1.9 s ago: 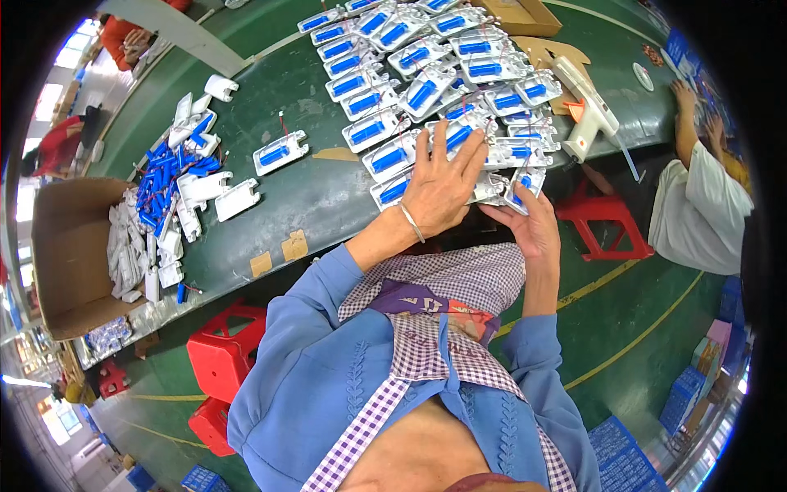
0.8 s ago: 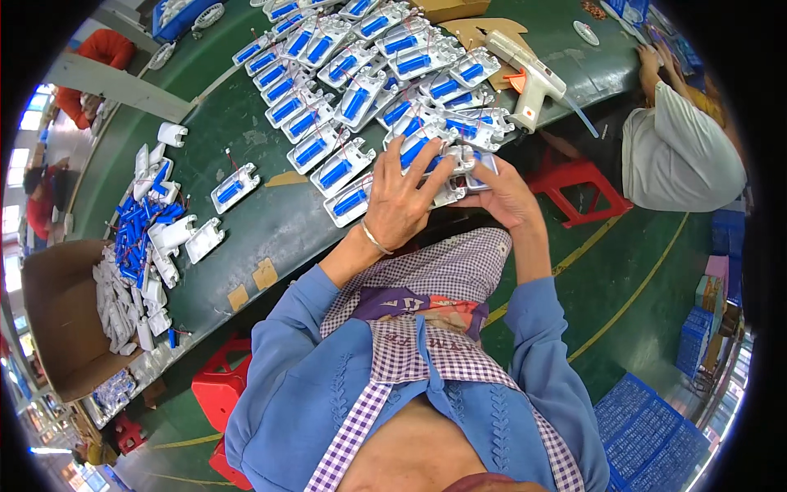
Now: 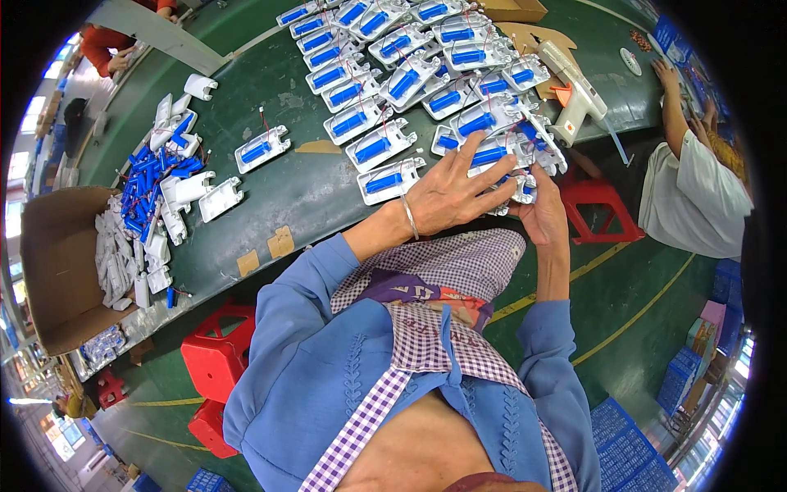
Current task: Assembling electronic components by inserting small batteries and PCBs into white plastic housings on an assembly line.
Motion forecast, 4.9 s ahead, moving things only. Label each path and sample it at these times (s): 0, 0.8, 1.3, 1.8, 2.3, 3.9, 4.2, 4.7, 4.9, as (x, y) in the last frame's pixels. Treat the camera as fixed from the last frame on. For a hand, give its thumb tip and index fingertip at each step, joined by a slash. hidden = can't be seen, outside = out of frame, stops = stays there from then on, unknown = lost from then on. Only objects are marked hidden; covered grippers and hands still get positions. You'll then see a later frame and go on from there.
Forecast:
bunch of white housings with blue batteries: (504, 150) (509, 200) (465, 210) hidden hidden hidden hidden hidden hidden
bunch of white housings with blue batteries: (486, 74) (486, 74) (486, 74) (486, 74) (488, 68) (509, 147) (511, 154) (525, 162) (527, 163)
left hand: (480, 192)/(510, 181) (490, 241)/(512, 236) (445, 215)/(464, 197) (492, 239)/(484, 225) (533, 100)/(517, 54) (506, 174)/(534, 116) (502, 175)/(546, 139) (510, 193)/(557, 151) (520, 206)/(559, 155)
right hand: (537, 163)/(513, 156) (534, 212)/(519, 203) (473, 194)/(463, 197) (515, 189)/(504, 193) (544, 146)/(531, 155) (547, 147)/(521, 140) (538, 159)/(523, 147) (541, 171)/(532, 154) (544, 177)/(536, 153)

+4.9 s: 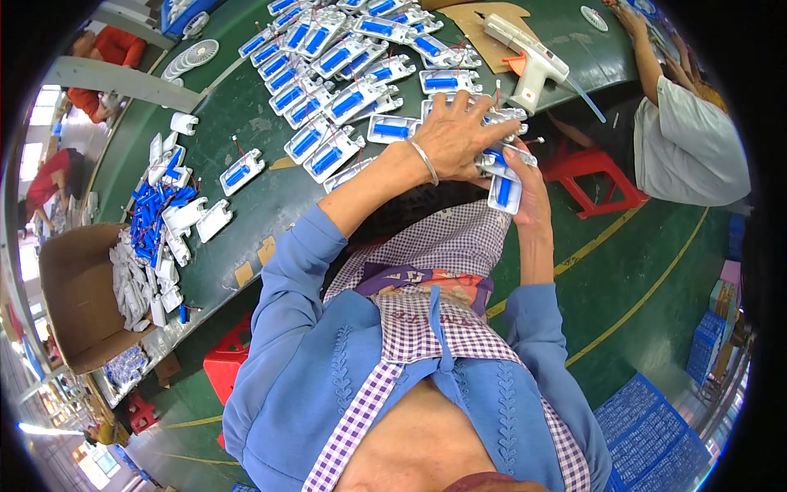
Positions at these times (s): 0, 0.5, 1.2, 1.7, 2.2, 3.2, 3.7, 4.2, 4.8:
bunch of white housings with blue batteries: (488, 141) (489, 151) (472, 211) hidden hidden hidden hidden hidden hidden
bunch of white housings with blue batteries: hidden hidden (409, 41) (409, 41) (399, 28) (390, 31) stops
left hand: (491, 185)/(519, 126) (490, 187)/(531, 148) (471, 226)/(501, 199) (445, 211)/(443, 199) outside outside (372, 0)/outside (380, 8)/outside (378, 1)/outside
right hand: (507, 152)/(501, 130) (512, 170)/(510, 143) (486, 220)/(484, 195) (454, 184)/(451, 185) (510, 109)/(488, 113) (430, 28)/(421, 41) (433, 14)/(416, 28) stops

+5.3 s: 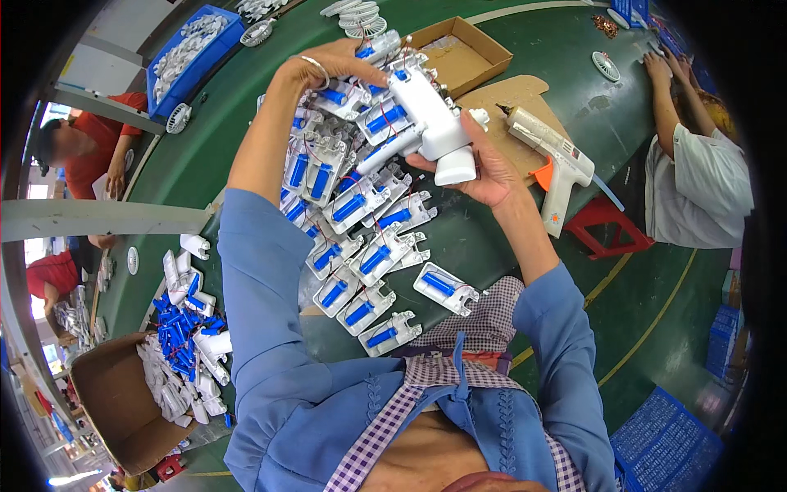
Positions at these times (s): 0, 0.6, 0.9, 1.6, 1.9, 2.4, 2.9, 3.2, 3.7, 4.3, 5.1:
bunch of white housings with blue batteries: (403, 111) (510, 142) (562, 264) (463, 294) (439, 276) hidden hidden hidden hidden hidden hidden
bunch of white housings with blue batteries: (341, 187) (341, 187) (341, 187) (341, 187) (341, 187) (341, 187) (354, 158) (353, 159) (353, 167) (349, 161) (351, 155)
white housing with blue battery: (444, 288) (444, 288) (444, 288) (444, 288) (444, 288) (444, 288) (450, 277) (441, 273) (418, 224) (427, 172) (427, 158)
left hand: (388, 87)/(385, 59) (509, 134)/(467, 93) (571, 291)/(553, 237) (454, 298)/(453, 263) (457, 292)/(451, 266) (383, 285)/(358, 256) (319, 114)/(288, 72) (315, 117)/(288, 75) (328, 123)/(294, 83) (333, 132)/(325, 94) (351, 143)/(357, 106)
right hand: (469, 111)/(429, 120) (599, 205)/(541, 178) (614, 336)/(582, 302) (501, 295)/(482, 298) (467, 259)/(463, 256) (492, 310)/(492, 304) (450, 286)/(467, 269) (448, 276)/(433, 274) (425, 203)/(399, 211) (393, 161)/(381, 162) (395, 143)/(381, 141)

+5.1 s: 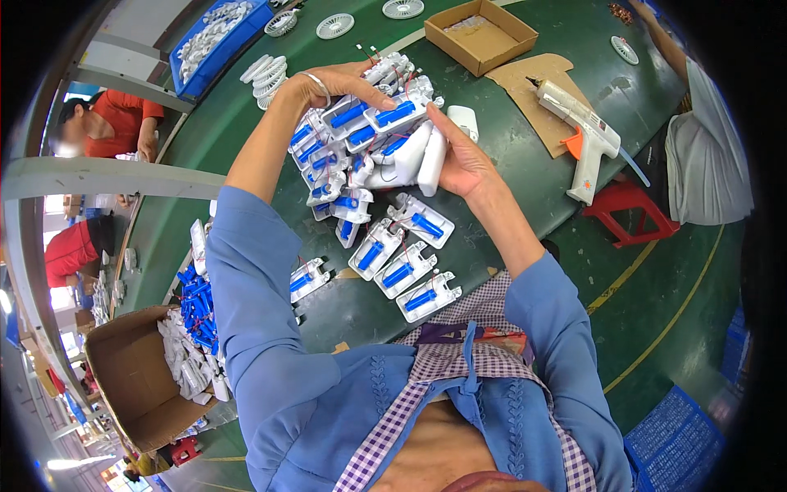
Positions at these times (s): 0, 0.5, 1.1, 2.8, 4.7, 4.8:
bunch of white housings with blue batteries: (384, 125) (401, 99) (484, 210) hidden hidden hidden
left hand: (388, 107)/(391, 77) (406, 79)/(407, 48) (527, 173)/(482, 72) (462, 270)/(458, 257) (375, 389)/(372, 388) (314, 428)/(308, 436)
right hand: (432, 106)/(417, 107) (448, 87)/(433, 81) (571, 170)/(532, 137) (464, 266)/(458, 260) (476, 328)/(473, 318) (457, 322)/(451, 313)

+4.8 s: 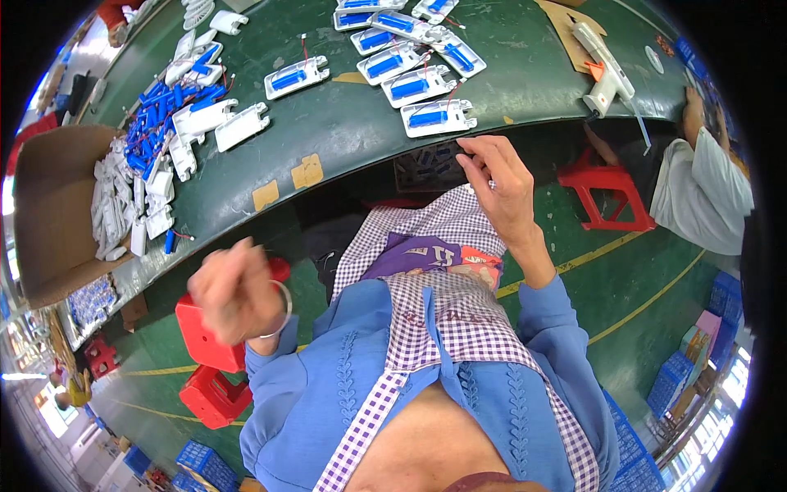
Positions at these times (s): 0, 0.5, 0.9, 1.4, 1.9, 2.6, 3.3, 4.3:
white housing with blue battery: (437, 118) (437, 118) (437, 118) (437, 118) (442, 130) (444, 125) stops
left hand: (249, 243)/(238, 247) (128, 336)/(133, 326) (203, 197)/(191, 187) (420, 148)/(411, 117) (418, 146)/(405, 115) (398, 132)/(381, 106) (424, 127)/(424, 114) (441, 139)/(434, 137)
right hand: (465, 160)/(465, 142) (358, 257)/(349, 238) (532, 222)/(534, 204) (451, 142)/(473, 103) (459, 143)/(469, 129) (457, 146)/(478, 120) (459, 159)/(479, 117) (455, 159)/(482, 122)

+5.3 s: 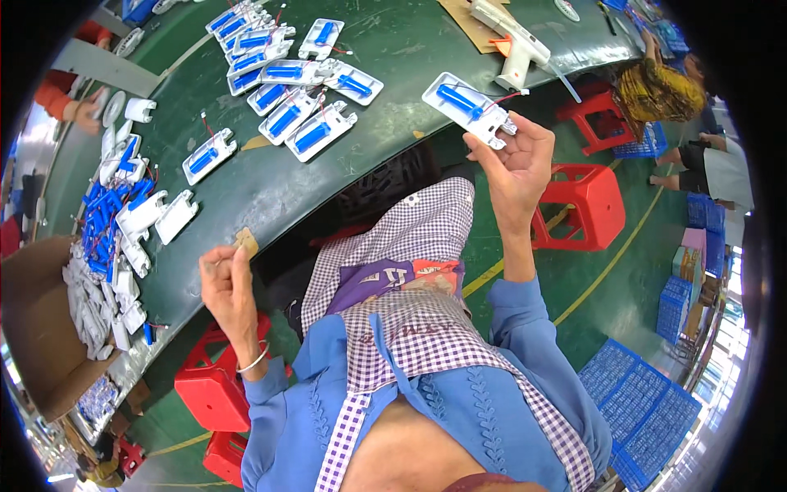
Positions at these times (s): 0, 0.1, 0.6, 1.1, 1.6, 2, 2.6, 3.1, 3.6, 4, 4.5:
white housing with blue battery: (466, 107) (447, 113) (442, 109) (371, 131) (465, 98) (435, 110) (330, 165) stops
left hand: (239, 251)/(234, 252) (270, 232)/(256, 221) (334, 165)/(340, 186) (398, 173)/(395, 168) (209, 207)/(214, 198) (209, 223)/(216, 233) (201, 235)/(194, 213) (207, 179)/(199, 184) (233, 81)/(225, 88) (128, 112)/(127, 123) unknown
right hand: (470, 139)/(510, 117) (455, 148)/(499, 118) (454, 138)/(490, 118) (390, 164)/(432, 121) (472, 126)/(501, 115) (458, 129)/(467, 112) (387, 158)/(387, 117) (234, 133)/(237, 130) (266, 89)/(266, 47) (262, 122)/(243, 100) (248, 117)/(238, 92)

